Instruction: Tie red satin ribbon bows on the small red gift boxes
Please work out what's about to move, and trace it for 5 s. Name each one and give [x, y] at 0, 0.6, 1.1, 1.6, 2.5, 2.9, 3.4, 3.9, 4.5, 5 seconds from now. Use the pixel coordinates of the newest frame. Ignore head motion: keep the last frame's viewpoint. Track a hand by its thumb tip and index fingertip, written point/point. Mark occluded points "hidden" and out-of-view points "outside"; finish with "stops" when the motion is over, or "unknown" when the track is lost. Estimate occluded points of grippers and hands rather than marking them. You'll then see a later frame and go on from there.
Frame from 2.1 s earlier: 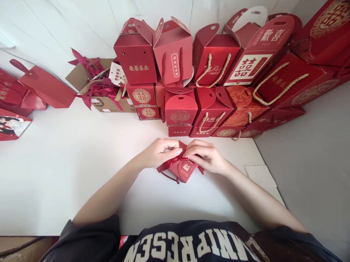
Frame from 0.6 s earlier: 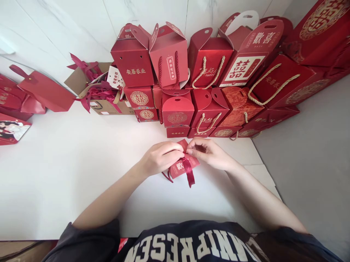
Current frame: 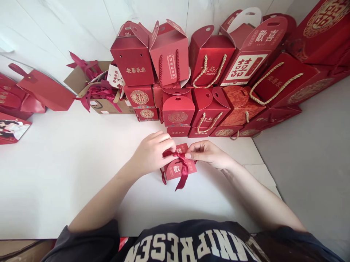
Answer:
red satin ribbon: [181, 158] [181, 159] [180, 159] [181, 158] [179, 161] [180, 159] [175, 165] [179, 160] [179, 161] [177, 162]
left hand: [176, 153]/[171, 153] [176, 157]/[172, 161] [164, 161]/[157, 164] [168, 155]/[161, 157] [172, 162]/[174, 162] [166, 159]/[166, 158] [166, 162]/[162, 162] [178, 165]/[162, 165] [175, 171]/[161, 165] [175, 172]/[157, 165]
right hand: [185, 156]/[188, 159] [185, 156]/[190, 159] [194, 155]/[197, 158] [196, 146]/[198, 150] [185, 161]/[180, 160] [187, 153]/[174, 147] [189, 181]/[179, 184] [189, 153]/[184, 154] [188, 158]/[190, 165] [188, 156]/[195, 162]

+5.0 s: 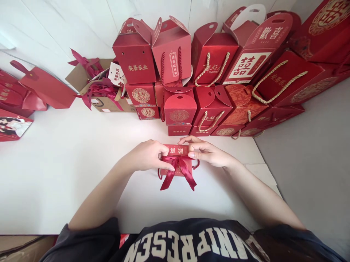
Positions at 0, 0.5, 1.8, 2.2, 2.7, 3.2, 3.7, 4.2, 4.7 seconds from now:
red satin ribbon: [178, 160] [178, 158] [178, 160] [178, 157] [180, 156] [176, 154] stops
left hand: [176, 170]/[158, 163] [173, 163]/[158, 164] [174, 161]/[162, 168] [175, 155]/[167, 164] [171, 156]/[171, 163] [163, 157]/[167, 162] [162, 151]/[164, 156] [164, 151]/[167, 155] [167, 151]/[153, 154]
right hand: [189, 155]/[196, 161] [191, 148]/[192, 147] [192, 155]/[196, 164] [200, 155]/[201, 163] [202, 144]/[199, 149] [191, 145]/[192, 147] [192, 150]/[198, 165] [192, 154]/[196, 163] [191, 156]/[201, 162]

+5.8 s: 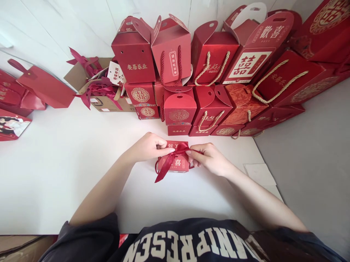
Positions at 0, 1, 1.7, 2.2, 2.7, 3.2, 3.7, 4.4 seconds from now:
red satin ribbon: [176, 152] [178, 153] [176, 153] [173, 155] [176, 160] [176, 160] [177, 158] [177, 154]
left hand: [173, 150]/[154, 149] [174, 150]/[157, 150] [170, 148]/[156, 154] [169, 161]/[161, 155] [173, 166]/[165, 160] [173, 166]/[160, 160] [176, 158]/[157, 156] [175, 162]/[172, 147]
right hand: [188, 151]/[192, 163] [186, 150]/[192, 158] [196, 161]/[196, 165] [200, 159]/[196, 160] [188, 157]/[192, 164] [190, 157]/[191, 164] [189, 152]/[191, 162] [188, 148]/[183, 156]

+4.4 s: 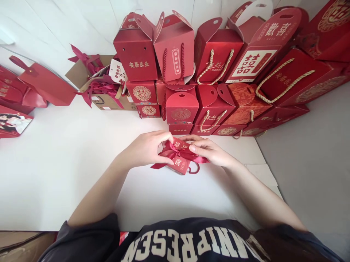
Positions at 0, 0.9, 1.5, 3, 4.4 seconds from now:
red satin ribbon: [178, 153] [180, 152] [185, 152] [182, 153] [180, 156]
left hand: [176, 162]/[173, 146] [165, 169]/[154, 174] [183, 154]/[182, 151] [172, 151]/[173, 150] [179, 160]/[166, 159]
right hand: [190, 148]/[184, 155] [191, 140]/[186, 149] [199, 143]/[198, 145] [194, 158]/[202, 163] [207, 169]/[207, 171]

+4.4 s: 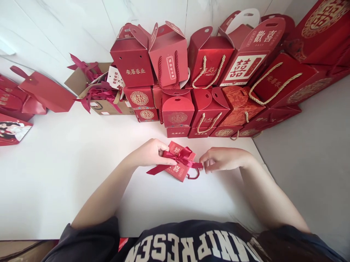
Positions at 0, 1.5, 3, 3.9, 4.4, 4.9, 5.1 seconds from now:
small red gift box: [179, 161] [177, 161] [177, 161] [177, 164] [177, 166] stops
red satin ribbon: [178, 159] [176, 158] [175, 159] [176, 161] [177, 163] [176, 166] [175, 166]
left hand: [177, 163]/[165, 163] [173, 169]/[167, 165] [169, 154]/[160, 166] [161, 159]/[154, 161] [160, 181]/[150, 183] [159, 185]/[157, 186] [159, 186]/[157, 187]
right hand: [205, 172]/[206, 174] [190, 152]/[197, 161] [196, 167]/[200, 172] [188, 153]/[189, 156] [187, 153]/[191, 162] [186, 154]/[185, 163] [186, 153]/[183, 162]

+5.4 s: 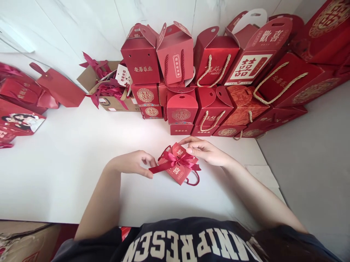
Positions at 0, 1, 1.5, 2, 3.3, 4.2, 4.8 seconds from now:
small red gift box: [178, 163] [178, 163] [178, 164] [178, 165] [174, 160] [173, 159] [171, 159]
left hand: [156, 173]/[155, 169] [170, 159]/[159, 164] [169, 160]/[157, 165] [168, 160]/[156, 165] [172, 155]/[157, 161] stops
right hand: [187, 150]/[188, 158] [188, 157]/[194, 161] [187, 160]/[198, 165] [188, 161]/[198, 165] [192, 151]/[195, 160] [176, 173]/[174, 163] [166, 180]/[163, 180]

